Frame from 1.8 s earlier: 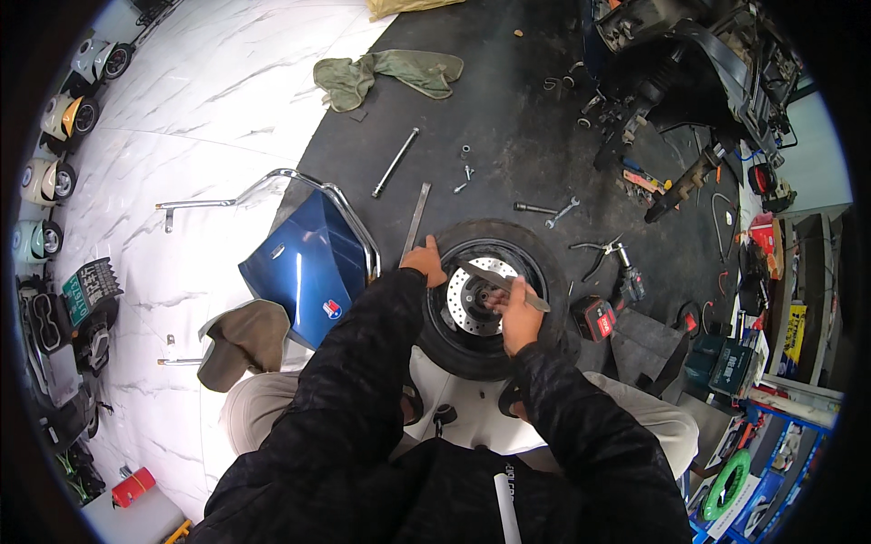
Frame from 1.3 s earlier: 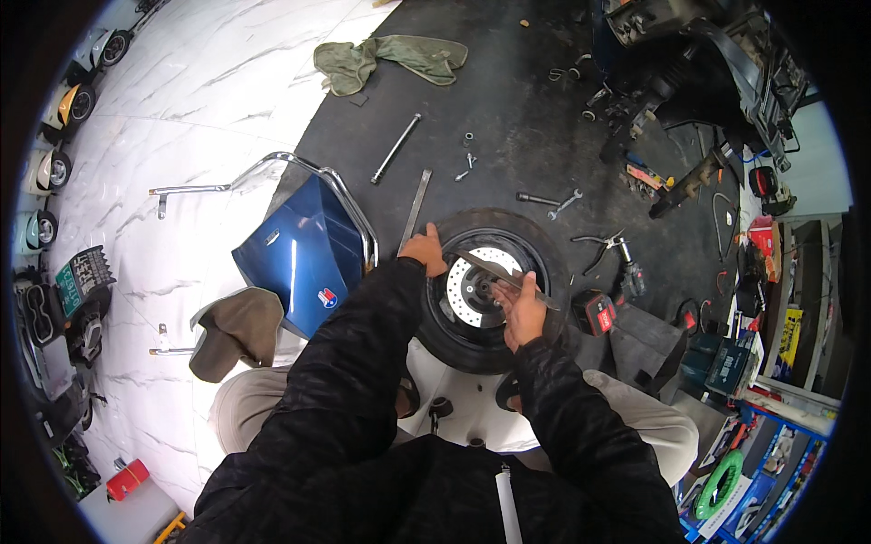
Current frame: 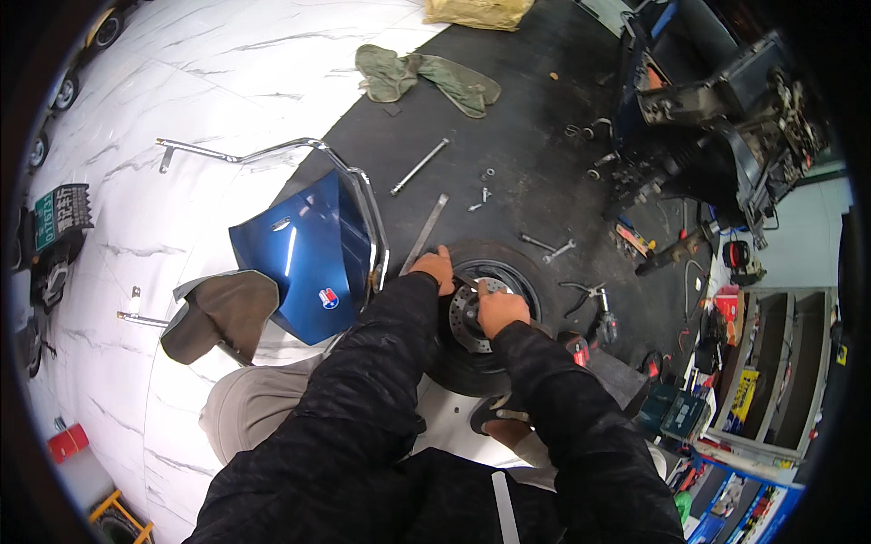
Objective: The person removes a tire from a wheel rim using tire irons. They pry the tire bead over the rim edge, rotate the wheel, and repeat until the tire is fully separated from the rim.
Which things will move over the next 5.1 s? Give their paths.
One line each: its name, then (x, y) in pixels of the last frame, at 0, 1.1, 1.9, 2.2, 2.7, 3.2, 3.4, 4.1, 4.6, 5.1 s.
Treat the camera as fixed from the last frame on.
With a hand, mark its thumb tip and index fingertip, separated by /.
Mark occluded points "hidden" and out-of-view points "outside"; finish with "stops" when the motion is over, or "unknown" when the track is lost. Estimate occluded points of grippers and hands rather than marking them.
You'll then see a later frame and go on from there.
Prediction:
scooter wheel with black tire: (483, 316) (483, 321) (478, 317) (481, 320) (483, 319) (486, 320) (484, 318) (491, 313) (501, 309) (512, 312)
flat steel tire iron: (495, 302) (488, 279) (488, 293) (489, 295) (491, 298) (493, 301) (494, 302) (608, 343) (633, 344) (642, 343)
left hand: (446, 285)/(436, 246) (449, 291)/(438, 252) (457, 243)/(442, 258) (453, 246)/(433, 256) (456, 248)/(439, 261) (456, 246)/(437, 257) (460, 243)/(436, 258) (469, 267)/(451, 275) (485, 261)/(446, 258) (512, 266)/(470, 251)
right hand: (487, 307)/(485, 282) (483, 289)/(481, 279) (496, 310)/(491, 300) (485, 293)/(485, 285) (465, 268)/(469, 262) (483, 287)/(480, 281) (506, 321)/(501, 308) (626, 378)/(626, 358) (649, 386)/(647, 366) (653, 383)/(649, 361)

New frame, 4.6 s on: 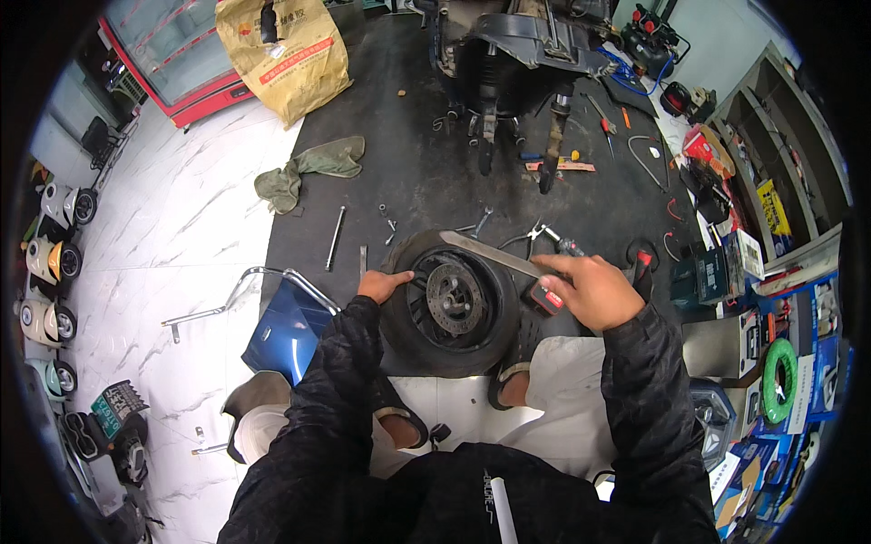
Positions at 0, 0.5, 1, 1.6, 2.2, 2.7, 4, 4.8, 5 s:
scooter wheel with black tire: (452, 301) (457, 297) (453, 309) (481, 303) (475, 283) (444, 280) (415, 257) stops
flat steel tire iron: (504, 258) (491, 254) (468, 285) (489, 265) (652, 181) (547, 126) (477, 190) hidden hidden
left hand: (409, 274)/(387, 290) (424, 264)/(395, 274) (415, 273)/(403, 288) (452, 323)/(453, 261) (475, 282)/(447, 234) (446, 282)/(420, 239) (408, 258)/(366, 222) (421, 275)/(387, 223) (425, 274)/(390, 221)
right hand: (550, 282)/(543, 266) (534, 278)/(528, 261) (482, 325)/(516, 309) (500, 306)/(519, 281) (618, 236)/(613, 246) (526, 178)/(528, 196) (497, 222)/(513, 233) (449, 221)/(456, 216) (474, 233)/(464, 214)

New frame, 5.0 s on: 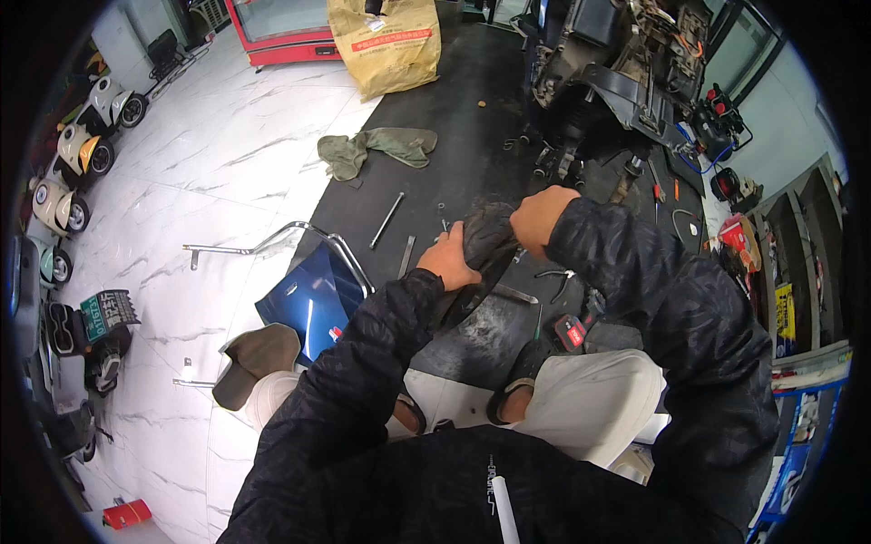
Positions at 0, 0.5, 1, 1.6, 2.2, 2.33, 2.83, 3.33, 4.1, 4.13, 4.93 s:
scooter wheel with black tire: (476, 258) (494, 283) (490, 258) (488, 258) (482, 259) (483, 259) (476, 254) (478, 255) (485, 249) stops
flat steel tire iron: hidden hidden (577, 253) (582, 219) (497, 281) (480, 286) (473, 253) (485, 254) (511, 250) (512, 250) (544, 240)
left hand: (476, 279)/(457, 220) (508, 311)/(507, 253) (489, 281)/(476, 229) (482, 271)/(460, 224) (464, 270)/(448, 229) (464, 268)/(449, 228) (463, 259)/(450, 218) (470, 258)/(461, 216) (455, 268)/(445, 223) (455, 264)/(440, 221) (455, 242)/(444, 253)
right hand: (541, 256)/(535, 236) (524, 267)/(524, 257) (604, 265)/(604, 255) (604, 272)/(600, 272) (497, 288)/(500, 270) (481, 283)/(485, 263) (482, 259)/(485, 247) (491, 259)/(501, 260) (500, 252)/(523, 262) (502, 251)/(525, 262) (534, 239)/(544, 258)

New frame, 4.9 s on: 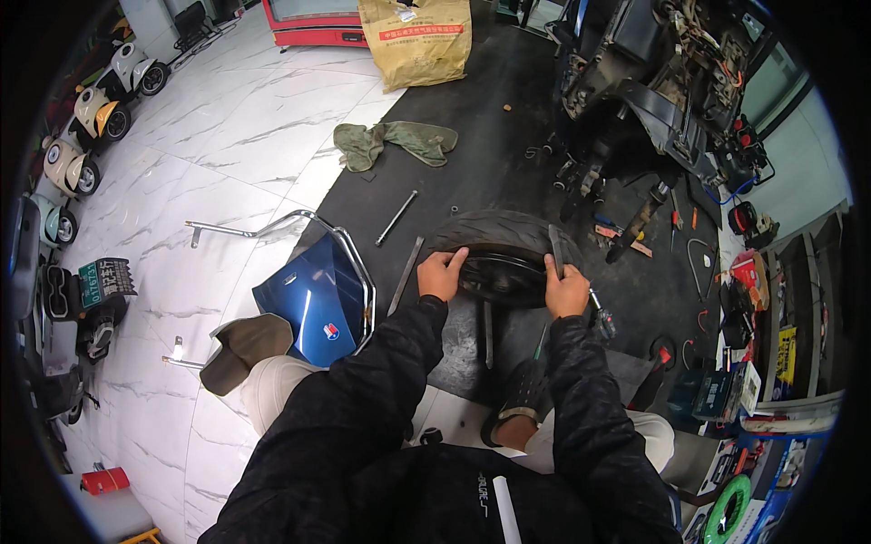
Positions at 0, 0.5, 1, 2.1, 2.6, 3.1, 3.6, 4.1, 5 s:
scooter wheel with black tire: (501, 258) (508, 261) (511, 261) (504, 251) (483, 280) (474, 305) (472, 303) (472, 302) (476, 315)
flat steel tire iron: (558, 258) (562, 264) (561, 272) (478, 332) (550, 347) (534, 348) (521, 352) (538, 341) (579, 268)
flat steel tire iron: (487, 332) (487, 332) (487, 332) (482, 318) (554, 341) (534, 342) (514, 347) (521, 336) (593, 273)
left hand: (464, 250)/(452, 260) (472, 251)/(454, 269) (486, 254)/(475, 259) (473, 251)/(478, 236) (453, 243)/(448, 239) (440, 295)/(428, 270) (482, 360)/(475, 325) (483, 357)/(477, 324) (488, 359)/(481, 321)
right hand: (548, 257)/(556, 277) (551, 264)/(561, 284) (551, 271)/(557, 293) (473, 341)/(485, 346) (524, 350)/(534, 351) (514, 354)/(527, 353) (514, 357)/(523, 355) (536, 349)/(553, 345) (595, 295)/(607, 309)

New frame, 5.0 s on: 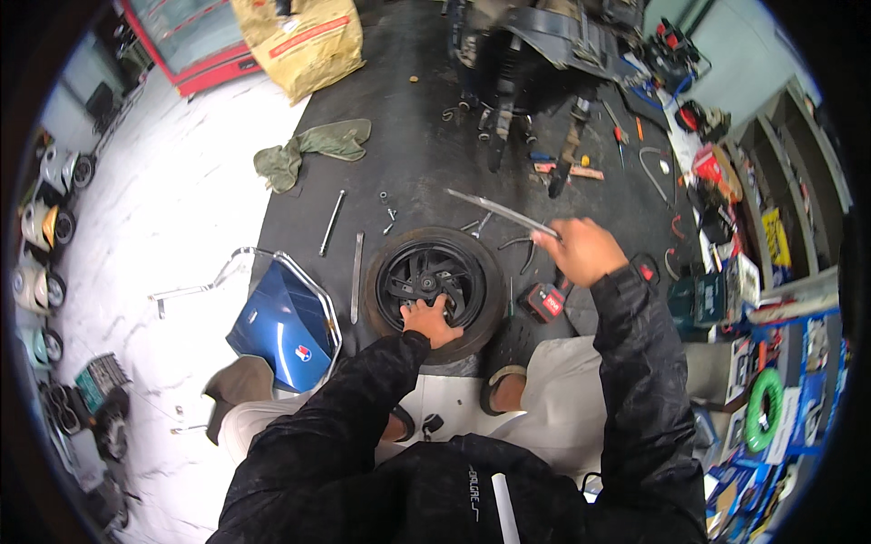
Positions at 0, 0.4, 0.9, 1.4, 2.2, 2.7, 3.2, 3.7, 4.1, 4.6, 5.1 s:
scooter wheel with black tire: (434, 292) (444, 295) (428, 289) (411, 283) (436, 283) (444, 279) (427, 265) (415, 262) (422, 265) (409, 269) (402, 275)
flat steel tire iron: (510, 215) (512, 188) (500, 207) (443, 219) (458, 198) (473, 186) (474, 202) (483, 287) (478, 285) (455, 279) (456, 272)
flat steel tire iron: (510, 218) (512, 191) (499, 209) (440, 221) (452, 200) (469, 188) (472, 203) (482, 288) (477, 286) (454, 280) (456, 275)
left hand: (460, 332)/(442, 296) (452, 264)/(424, 270) (422, 247)/(400, 259) (391, 238)/(388, 248) (407, 243)/(397, 250) (439, 288)/(442, 251) (440, 257)/(432, 254) (406, 249)/(404, 239) (426, 257)/(422, 247) (423, 261)/(417, 259) (417, 286)/(422, 262)
right hand: (534, 238)/(555, 247) (540, 213)/(552, 224) (525, 226)/(539, 234) (445, 251)/(474, 250) (437, 236)/(466, 236) (469, 223)/(491, 228) (492, 225)/(512, 230) (505, 311)/(504, 292) (492, 310)/(494, 292) (468, 305)/(468, 285) (475, 300)/(474, 280)

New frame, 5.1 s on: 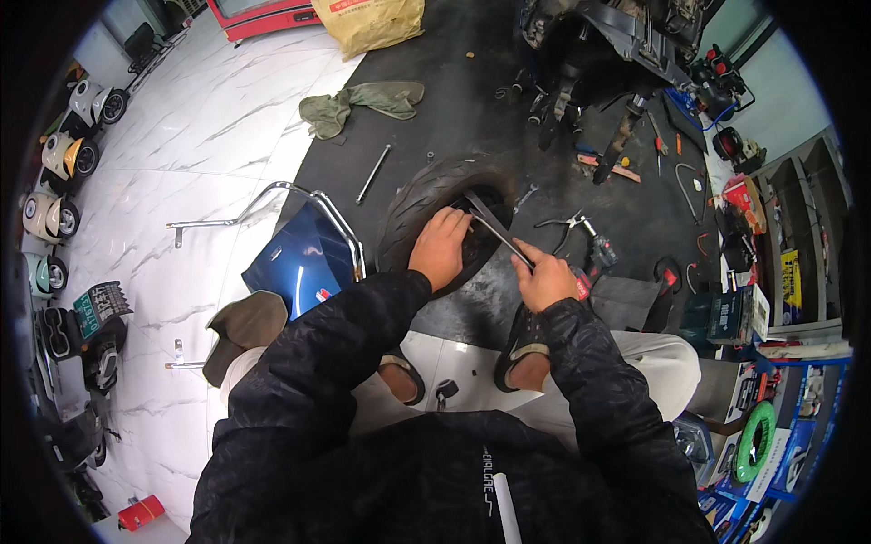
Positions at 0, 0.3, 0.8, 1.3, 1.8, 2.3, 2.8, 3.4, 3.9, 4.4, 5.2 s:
scooter wheel with black tire: (446, 227) (444, 221) (452, 226) (459, 224) (463, 227) (461, 233) (453, 212) (460, 219) (460, 225) (478, 255) (481, 281)
flat steel tire iron: (502, 231) (500, 217) (512, 229) (521, 212) (524, 196) (505, 198) (459, 46) (635, 144) (613, 155) (552, 83) (409, 96)
flat steel tire iron: (501, 235) (499, 220) (511, 231) (520, 213) (524, 199) (517, 171) (508, 140) (526, 175) (533, 194) (526, 202) hidden
left hand: (460, 240)/(469, 217) (455, 235)/(467, 210) (470, 242)/(481, 216) (476, 249)/(490, 222) (479, 259)/(495, 232) (491, 275)/(506, 242) (470, 242)/(482, 214) (483, 256)/(495, 225) (495, 243)/(499, 225) (504, 215)/(463, 188) (493, 227)/(468, 215)
right hand: (518, 261)/(518, 243) (515, 242)/(516, 228) (525, 256)/(527, 240) (538, 225)/(536, 215) (554, 199)/(561, 187) (556, 169)/(561, 149) (506, 66)/(524, 77) (594, 123)/(571, 152) (568, 152)/(565, 174) (533, 142)/(532, 168) (444, 142)/(458, 157)

